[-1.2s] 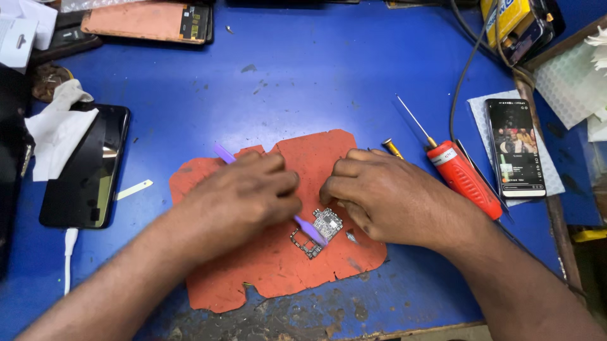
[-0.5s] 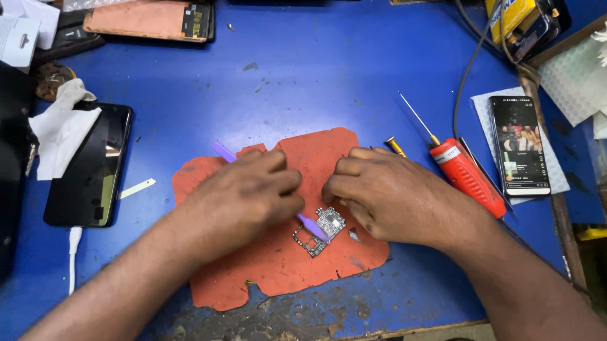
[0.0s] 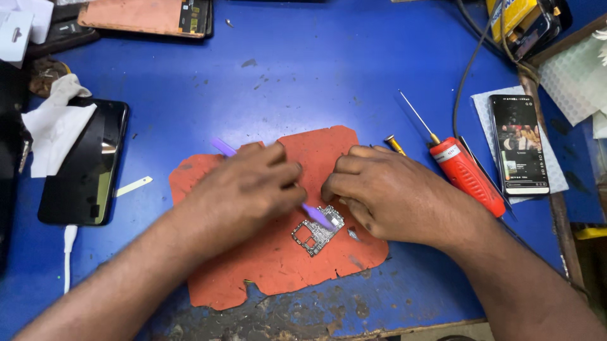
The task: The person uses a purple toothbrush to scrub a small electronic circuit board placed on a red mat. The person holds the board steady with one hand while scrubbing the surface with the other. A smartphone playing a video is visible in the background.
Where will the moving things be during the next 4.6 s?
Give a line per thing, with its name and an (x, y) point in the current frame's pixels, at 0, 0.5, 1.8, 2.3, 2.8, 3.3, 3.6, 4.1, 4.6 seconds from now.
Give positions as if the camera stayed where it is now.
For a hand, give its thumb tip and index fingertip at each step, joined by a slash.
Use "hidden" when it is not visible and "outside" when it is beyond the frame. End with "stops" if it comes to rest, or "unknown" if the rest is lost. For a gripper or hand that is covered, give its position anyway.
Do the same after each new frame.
purple toothbrush: (313, 213) (324, 225) (324, 206) (328, 209) (320, 202) (327, 224) (326, 233) (311, 220) (307, 224)
left hand: (282, 207)/(290, 200) (292, 218)/(300, 211) (295, 201)/(298, 196) (302, 208)/(303, 201) (290, 198)/(296, 191) (296, 218)/(306, 207) (295, 223)/(303, 214) (285, 220)/(291, 211) (281, 216)/(283, 209)

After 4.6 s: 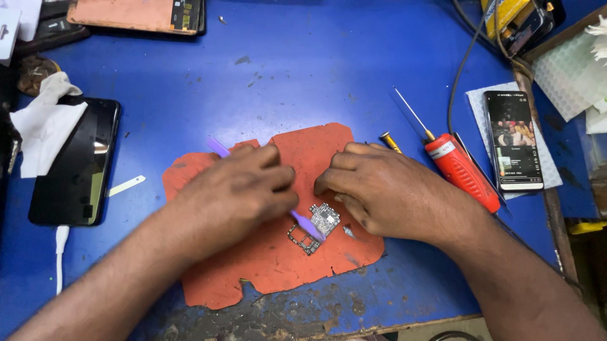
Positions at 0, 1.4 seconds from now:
purple toothbrush: (303, 223) (322, 224)
left hand: (276, 214)/(278, 208) (294, 219)/(294, 212)

